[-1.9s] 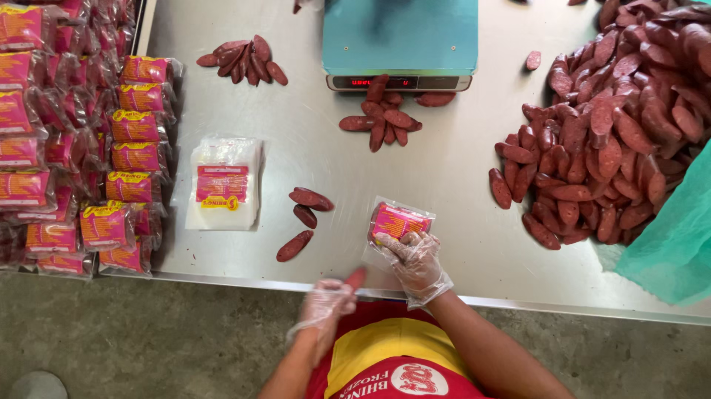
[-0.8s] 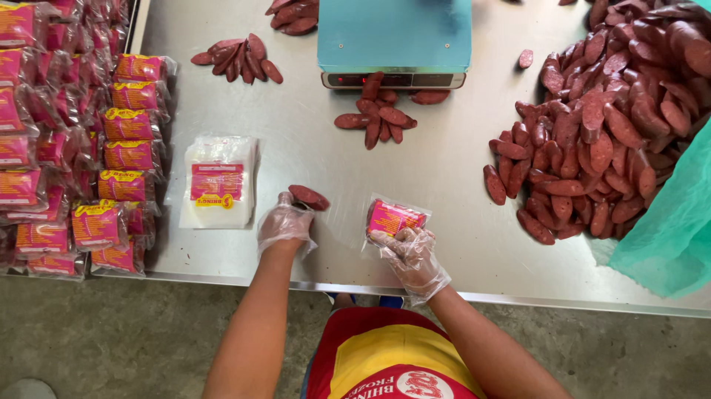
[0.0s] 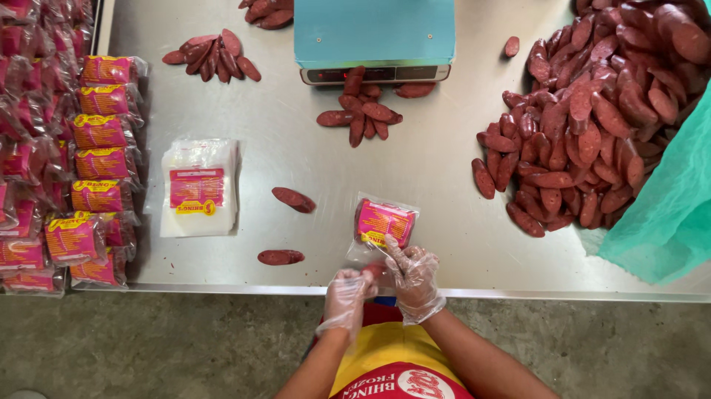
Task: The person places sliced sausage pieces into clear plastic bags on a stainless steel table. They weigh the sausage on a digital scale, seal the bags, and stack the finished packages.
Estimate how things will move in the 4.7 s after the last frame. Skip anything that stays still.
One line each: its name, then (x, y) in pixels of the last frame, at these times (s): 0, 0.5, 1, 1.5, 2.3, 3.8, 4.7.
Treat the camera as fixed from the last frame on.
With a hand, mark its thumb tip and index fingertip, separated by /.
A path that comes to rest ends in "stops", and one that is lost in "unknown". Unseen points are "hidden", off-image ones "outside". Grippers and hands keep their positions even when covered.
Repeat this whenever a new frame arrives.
long red sausage slice: (280, 257) (280, 257) (312, 264) (373, 277) hidden hidden hidden
left hand: (371, 273)/(362, 278) (362, 270)/(368, 266) (292, 281)/(301, 263) (367, 282)/(371, 272) (366, 254)/(371, 252) (380, 268)/(383, 254) (290, 214)/(301, 195)
right hand: (387, 260)/(385, 238) (389, 262)/(384, 242) (386, 264)/(382, 242) (386, 265)/(377, 247) stops

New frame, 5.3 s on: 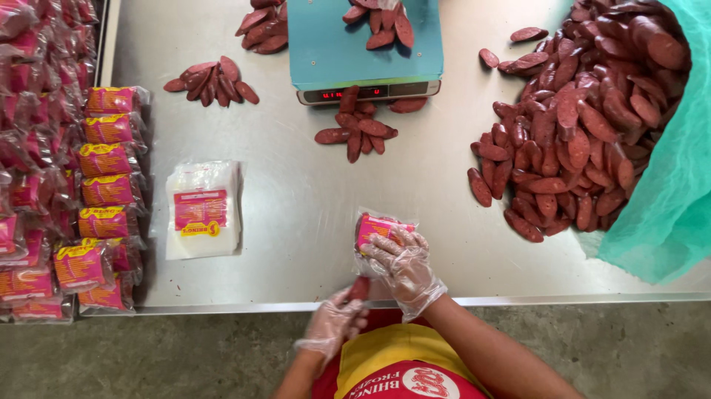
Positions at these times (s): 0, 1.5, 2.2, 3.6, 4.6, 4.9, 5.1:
clear plastic bag with pink and yellow label: (383, 235) (390, 237) (381, 242) (391, 254) (401, 304) (382, 283) (373, 274)
left hand: (361, 303)/(356, 285) (368, 257)/(378, 250) (357, 270)/(360, 260) (385, 269)/(378, 267) (389, 275)/(397, 271) (347, 242)/(372, 250) (343, 246)/(361, 249)
right hand: (378, 266)/(365, 248) (381, 275)/(370, 260) (399, 272)/(383, 258) (407, 245)/(393, 239) (408, 277)/(366, 311) (404, 302)/(383, 268) (379, 255)/(378, 252)

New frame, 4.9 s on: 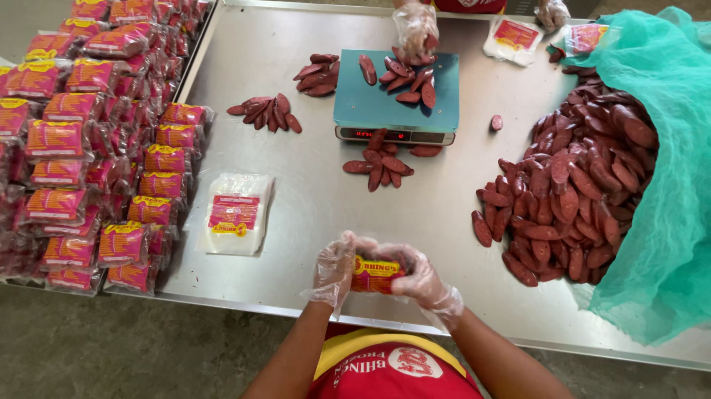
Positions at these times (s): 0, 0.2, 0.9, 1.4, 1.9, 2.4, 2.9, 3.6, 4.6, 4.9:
clear plastic bag with pink and yellow label: (377, 274) (369, 274) (364, 277) (374, 274) (351, 275) (161, 212) (142, 195) hidden (137, 188) (137, 188)
bunch of sausage slices: (267, 112) (267, 112) (267, 112) (267, 112) (267, 112) (267, 112) (267, 112) (287, 110) (336, 202) (295, 238)
left hand: (351, 238)/(372, 251) (347, 244)/(362, 252) (353, 257)/(354, 265) (372, 288)/(369, 263) (352, 298)/(356, 281) (190, 234)/(211, 224) (147, 212)/(173, 199) (272, 111)/(266, 109) (344, 214)/(341, 204) (284, 222)/(296, 211)
right hand: (393, 285)/(378, 257) (377, 257)/(377, 256) (382, 266)/(380, 263) (385, 254)/(386, 250) (367, 287)/(365, 272) (275, 265)/(277, 263) (319, 275)/(321, 270) (342, 271)/(351, 265) (342, 270)/(350, 265) (344, 262)/(354, 245)

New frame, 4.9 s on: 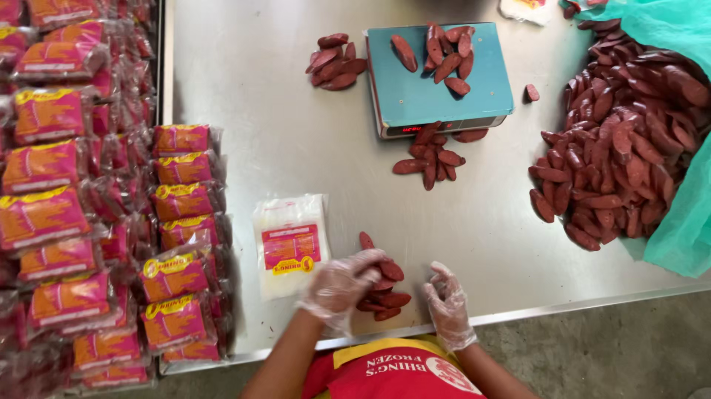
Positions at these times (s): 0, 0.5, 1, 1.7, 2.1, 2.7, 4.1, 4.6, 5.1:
clear plastic bag with pink and yellow label: hidden (299, 251) (299, 261) (379, 224) (420, 206) (451, 263) (445, 266) (455, 263) (454, 262)
bunch of sausage slices: (381, 283) (367, 295) stops
red sausage slice: hidden hidden hidden hidden hidden (382, 258) hidden (434, 274) hidden
left hand: (378, 274)/(383, 256) (302, 269)/(300, 266) (294, 275)/(295, 275) (359, 241)/(365, 219) (397, 228)/(410, 212) (367, 284)/(375, 261) (417, 299)/(413, 299) (429, 298)/(429, 277) (429, 282)/(430, 274)
right hand: (425, 288)/(430, 267) (354, 299)/(341, 272) (338, 280)/(334, 243) (413, 246)/(401, 218) (432, 242)/(430, 230) (443, 279)/(437, 263) (439, 301)/(429, 279) (446, 290)/(440, 266) (448, 287)/(441, 260)

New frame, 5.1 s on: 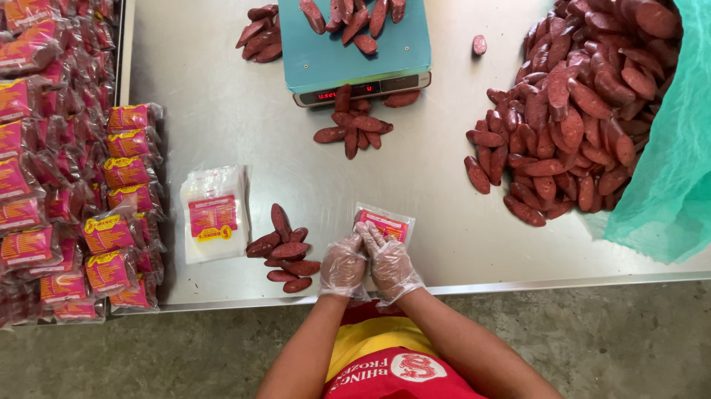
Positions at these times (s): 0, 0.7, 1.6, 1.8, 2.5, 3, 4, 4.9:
clear plastic bag with pink and yellow label: (383, 229) (370, 236) (379, 233) (372, 231) (374, 228) (374, 232) stops
red sausage slice: (263, 244) hidden (342, 285) (349, 267) hidden hidden hidden hidden
red sausage slice: hidden hidden hidden (287, 248) (287, 248) (291, 249) (366, 268) hidden
left hand: (359, 249)/(362, 241) (265, 246)/(260, 230) (353, 288)/(342, 285) (357, 274)/(346, 270) (366, 257)/(360, 256) (282, 252)/(283, 240) (362, 273)/(367, 265) (293, 271)/(288, 259)
right hand: (373, 253)/(361, 225) (362, 258)/(358, 235) (376, 255)/(368, 231) (375, 255)/(362, 230) (365, 260)/(358, 245) (381, 264)/(361, 240) (380, 270)/(364, 246) (388, 238)/(379, 241)

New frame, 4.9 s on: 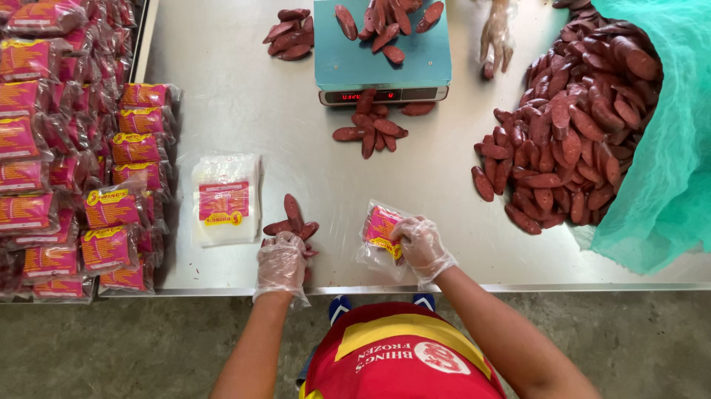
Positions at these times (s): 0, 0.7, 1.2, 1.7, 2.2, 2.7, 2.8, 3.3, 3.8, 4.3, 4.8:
red sausage slice: (307, 253) (379, 269) hidden hidden hidden hidden hidden hidden hidden hidden hidden
red sausage slice: (262, 249) (262, 249) (262, 249) (262, 249) (262, 249) (262, 249) (262, 249) (260, 249) (259, 249) (306, 263) (353, 276)
left hand: (307, 261)/(303, 248) (374, 287)/(363, 283) (369, 257)/(371, 250) (382, 266)/(379, 266) (382, 261)/(376, 263) (379, 253)/(377, 245) (380, 252)/(380, 246) (295, 220)/(275, 211) (263, 214)/(261, 213) (272, 259)/(259, 249) (348, 280)/(338, 279)
right hand: (402, 236)/(393, 238) (388, 219)/(380, 213) (360, 249)/(343, 238) (362, 241)/(345, 221) (362, 243)/(344, 225) (359, 247)/(343, 232) (362, 241)/(347, 231) (365, 272)/(364, 236) (384, 255)/(383, 240) (382, 260)/(380, 241) (381, 259)/(376, 243)

